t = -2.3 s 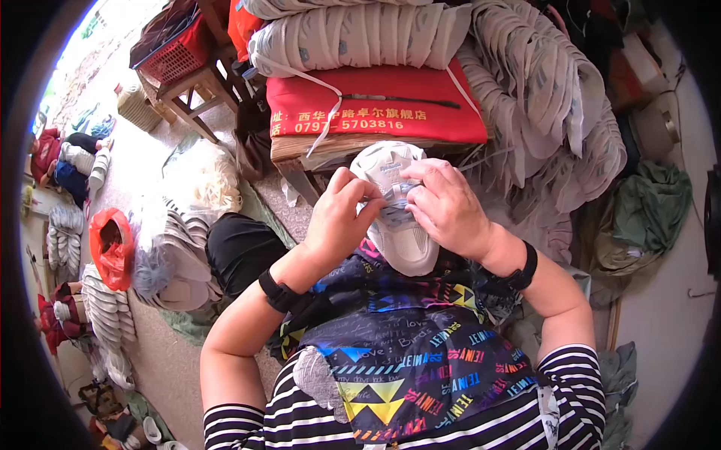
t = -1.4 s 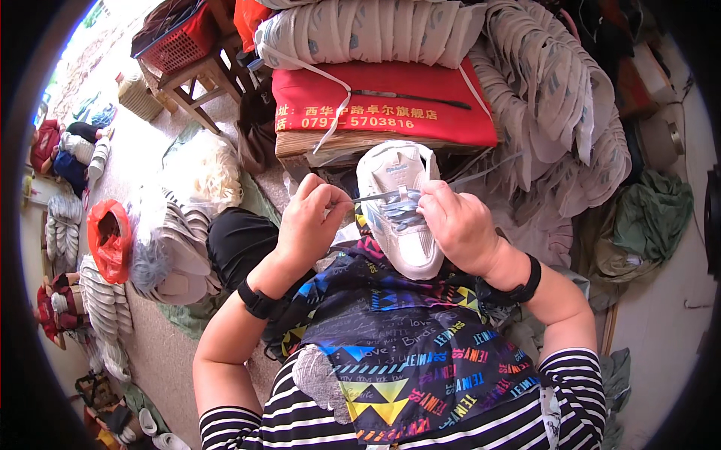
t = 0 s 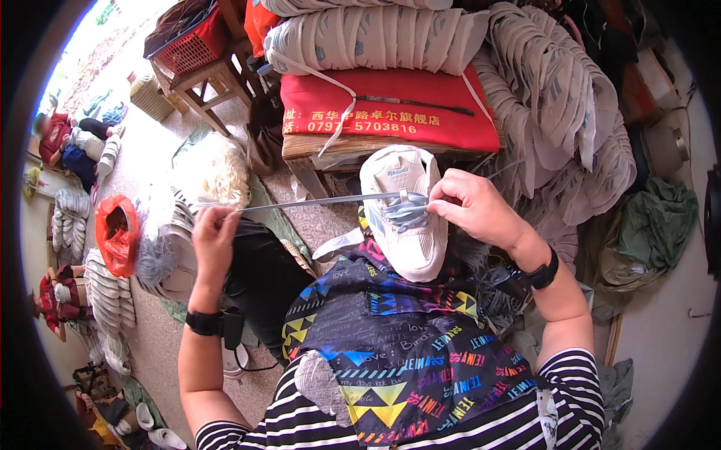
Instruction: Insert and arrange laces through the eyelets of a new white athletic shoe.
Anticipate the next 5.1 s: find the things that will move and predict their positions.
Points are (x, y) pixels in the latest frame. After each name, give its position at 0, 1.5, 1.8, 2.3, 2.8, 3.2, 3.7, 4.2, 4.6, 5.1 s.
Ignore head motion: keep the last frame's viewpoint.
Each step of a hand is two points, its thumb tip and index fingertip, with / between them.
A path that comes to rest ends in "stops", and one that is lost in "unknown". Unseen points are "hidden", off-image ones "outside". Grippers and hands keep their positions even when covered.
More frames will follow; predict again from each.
left hand: (233, 216)/(230, 218) (365, 203)/(360, 198) (369, 200)/(383, 196) (388, 209)/(385, 202) (390, 203)/(384, 201) (388, 204)/(382, 189) (389, 219)/(383, 212) (372, 211)/(367, 204) (382, 224)/(372, 208) (399, 233)/(373, 206)
right hand: (435, 208)/(438, 203) (420, 203)/(423, 197) (426, 186)/(434, 171) (426, 194)/(426, 177) (423, 199)/(416, 188) (436, 187)/(440, 194) (426, 197)/(427, 193) (427, 208)/(426, 194) (422, 199)/(423, 195) (431, 177)/(444, 190)

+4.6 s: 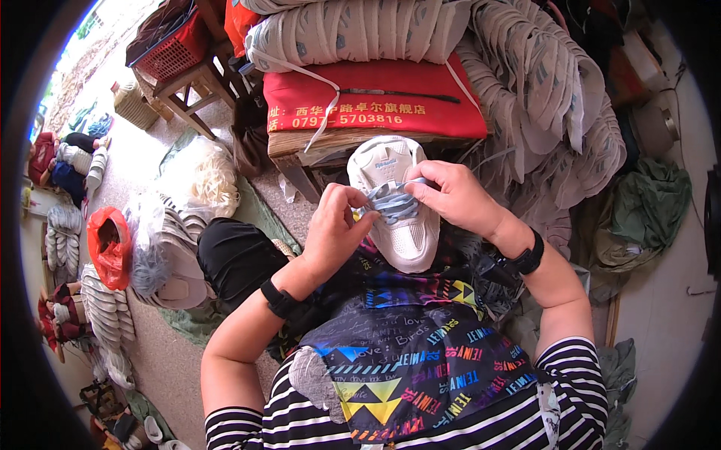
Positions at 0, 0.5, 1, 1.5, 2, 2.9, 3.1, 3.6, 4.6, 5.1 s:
left hand: (373, 216)/(361, 201) (390, 224)/(362, 199) (371, 207)/(363, 203) (364, 199)/(356, 199) (363, 205)/(357, 209) (225, 171)/(232, 184) (202, 176)/(209, 179) (171, 207)/(175, 196) (252, 185)/(253, 173) (355, 193)/(356, 195)
right hand: (412, 188)/(412, 185) (419, 166)/(433, 179) (420, 168)/(418, 179) (407, 204)/(417, 194) (415, 173)/(419, 181) (462, 169)/(463, 166) (460, 178)/(459, 173) (457, 173)/(453, 179) (496, 158)/(491, 149) (433, 179)/(426, 182)

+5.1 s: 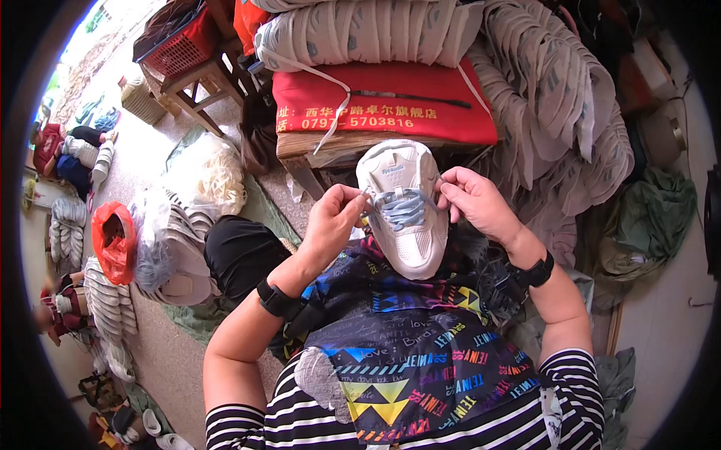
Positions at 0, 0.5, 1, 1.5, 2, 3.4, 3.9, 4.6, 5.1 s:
left hand: (363, 197)/(365, 198) (368, 205)/(368, 209) (374, 207)/(370, 212) (374, 210)/(369, 215) (372, 209)/(367, 216) (373, 212)/(369, 217) (374, 214)/(371, 220) (374, 212)/(371, 218) (367, 203)/(367, 206)
right hand: (442, 185)/(436, 187) (439, 186)/(440, 191) (444, 190)/(443, 197) (437, 196)/(439, 205) (434, 203)/(439, 213) stops

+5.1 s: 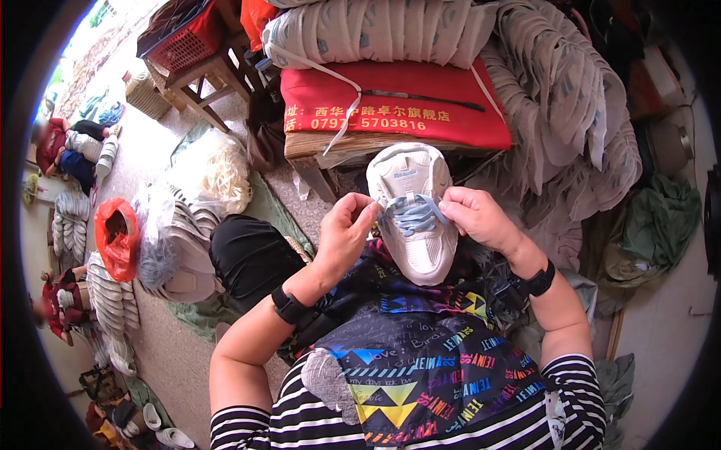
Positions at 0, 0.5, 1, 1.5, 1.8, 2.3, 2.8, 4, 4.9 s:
right hand: (442, 204)/(449, 220) (441, 205)/(448, 222) (441, 205)/(448, 221) (442, 204)/(447, 221) (442, 204)/(447, 221) (441, 205)/(447, 221) (445, 202)/(445, 217) (445, 197)/(450, 191) (441, 208)/(443, 201)

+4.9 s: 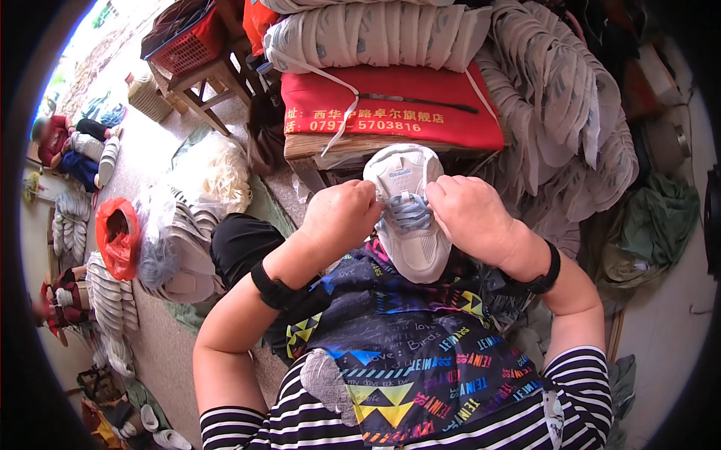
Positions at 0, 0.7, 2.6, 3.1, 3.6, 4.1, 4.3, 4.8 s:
light blue shoelace: (408, 210) (407, 210) (408, 207) (409, 206) (405, 210) (436, 201) (442, 210) (402, 206)
left hand: (380, 206)/(362, 205) (373, 199)/(377, 180) (395, 191)/(390, 192) (395, 157)/(393, 158) (393, 169)/(399, 165) (430, 215)/(447, 199) (437, 223)/(441, 247) (282, 101)/(297, 163)
right hand: (436, 207)/(438, 199) (435, 199)/(426, 173) (417, 178)/(422, 181) (418, 167)/(414, 176) (398, 181)/(398, 196) (509, 134)/(485, 146) (526, 121)/(504, 137) (429, 209)/(428, 183)

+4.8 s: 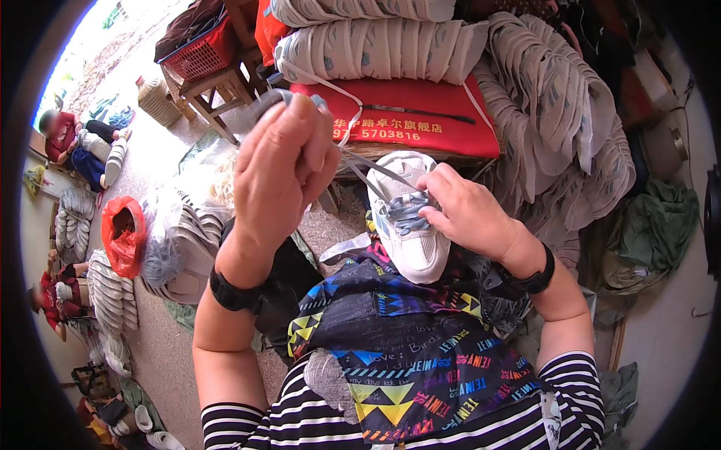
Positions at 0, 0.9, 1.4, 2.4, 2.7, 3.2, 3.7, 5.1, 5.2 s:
left hand: (297, 103)/(308, 158) (311, 105)/(321, 154) (370, 189)/(368, 205) (379, 212)/(378, 219) (387, 217)/(385, 217) (363, 190)/(362, 206) (325, 122)/(328, 191) (207, 181)/(211, 184) (202, 185)/(204, 188)
right hand: (427, 211)/(426, 187) (428, 197)/(431, 191) (426, 200)/(439, 198) (425, 205)/(438, 201) (425, 206)/(438, 201) (425, 210)/(435, 201) (423, 212)/(435, 200) (464, 144)/(452, 150) (475, 134)/(463, 139)

